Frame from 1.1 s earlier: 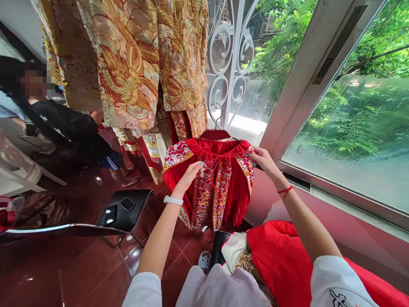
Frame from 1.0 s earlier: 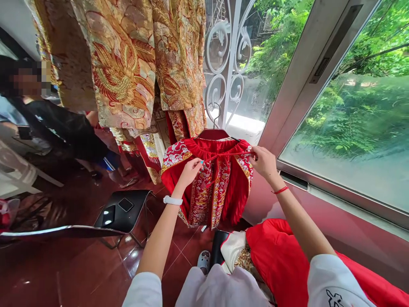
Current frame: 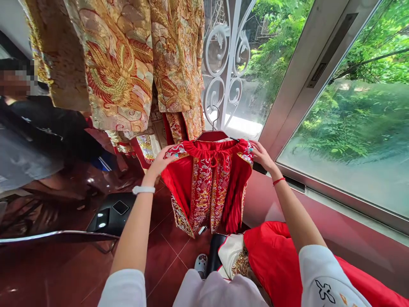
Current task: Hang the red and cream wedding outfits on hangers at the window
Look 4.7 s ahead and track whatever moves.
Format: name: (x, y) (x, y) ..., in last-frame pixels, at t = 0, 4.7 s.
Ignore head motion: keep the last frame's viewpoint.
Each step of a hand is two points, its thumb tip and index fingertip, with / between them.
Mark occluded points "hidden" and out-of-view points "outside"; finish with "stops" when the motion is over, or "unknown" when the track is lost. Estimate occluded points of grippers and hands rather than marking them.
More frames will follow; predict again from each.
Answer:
red embroidered wedding jacket: (208, 175) (195, 185)
left hand: (178, 157)/(177, 148) (176, 143)/(177, 146)
right hand: (247, 152)/(245, 143) (242, 160)/(235, 152)

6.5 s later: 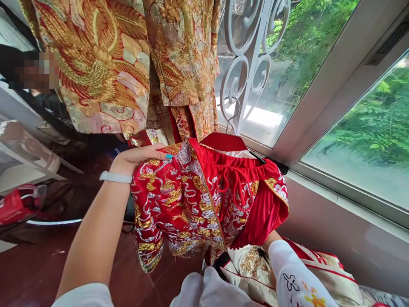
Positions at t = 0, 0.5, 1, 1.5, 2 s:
red embroidered wedding jacket: (198, 198) (207, 200) (216, 196) (226, 183) (218, 188)
left hand: (173, 158)/(173, 154) (175, 158)/(177, 154) (186, 165)/(193, 156) (185, 158)/(192, 146) (185, 164)/(195, 145)

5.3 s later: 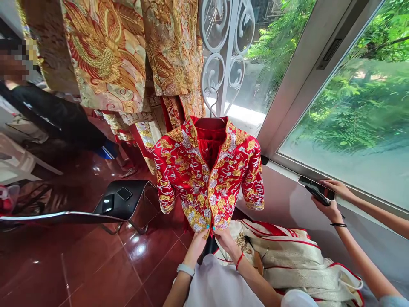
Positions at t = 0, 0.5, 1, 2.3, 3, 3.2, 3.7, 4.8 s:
red embroidered wedding jacket: (209, 175) (209, 175) (209, 174) (207, 171) (207, 171) (208, 171) (209, 173) (208, 166)
left hand: (208, 228)/(209, 220) (208, 226)/(208, 218) (211, 223)/(209, 215) (211, 227)/(209, 224) (211, 229)/(211, 224) (211, 228)/(211, 224) (212, 228)/(211, 225) (211, 202)/(209, 198)

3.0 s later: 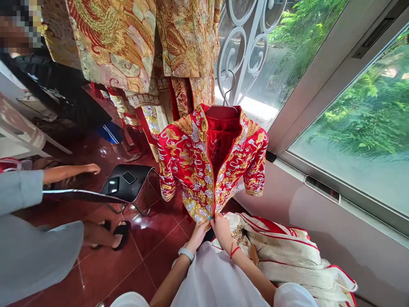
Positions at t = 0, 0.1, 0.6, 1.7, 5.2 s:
left hand: (211, 221)/(211, 215) (211, 220)/(211, 216) (212, 219)/(210, 216) (213, 194)/(211, 191) (170, 187)/(161, 186)
right hand: (214, 220)/(212, 221) (214, 221)/(213, 224) (212, 200)/(216, 207) (209, 179)/(213, 187) (255, 172)/(257, 173)

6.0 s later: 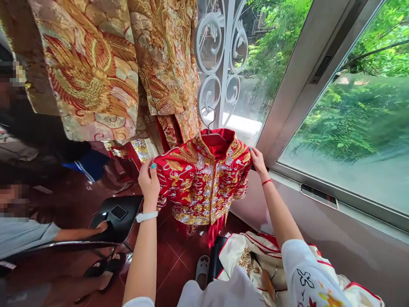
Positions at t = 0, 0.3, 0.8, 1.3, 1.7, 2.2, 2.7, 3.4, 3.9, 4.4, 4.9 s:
red embroidered wedding jacket: (206, 179) (206, 176) (206, 175) (206, 176) (206, 176) (204, 178) (200, 184) (207, 174) (213, 172) stops
left hand: (150, 169)/(152, 164) (197, 201)/(199, 194) (177, 167)/(171, 158) (160, 161)/(162, 158) (162, 161)/(162, 156) (179, 218)/(180, 216) (182, 217)/(180, 219) (195, 204)/(194, 191) (195, 208)/(195, 191) stops
right hand: (250, 152)/(247, 150) (221, 196)/(219, 185) (243, 155)/(245, 146) (241, 145)/(236, 142) (246, 147)/(241, 144) unknown

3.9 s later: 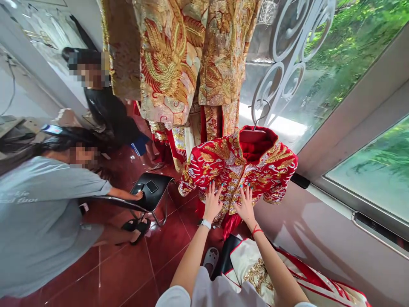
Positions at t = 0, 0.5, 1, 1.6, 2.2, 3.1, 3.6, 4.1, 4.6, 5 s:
left hand: (218, 201)/(222, 185) (221, 203)/(224, 186) (221, 203)/(223, 185) (218, 203)/(223, 186) (218, 203)/(223, 186) (218, 203)/(223, 187) (218, 204)/(223, 186) (218, 203)/(223, 186) (208, 196)/(208, 183) (204, 184)/(193, 171)
right hand: (237, 202)/(241, 186) (230, 201)/(242, 187) (229, 201)/(242, 187) (230, 202)/(241, 187) (232, 203)/(241, 188) (232, 203)/(241, 188) (233, 203)/(241, 188) (232, 204)/(240, 188) (265, 187)/(277, 177) (290, 151)/(282, 149)

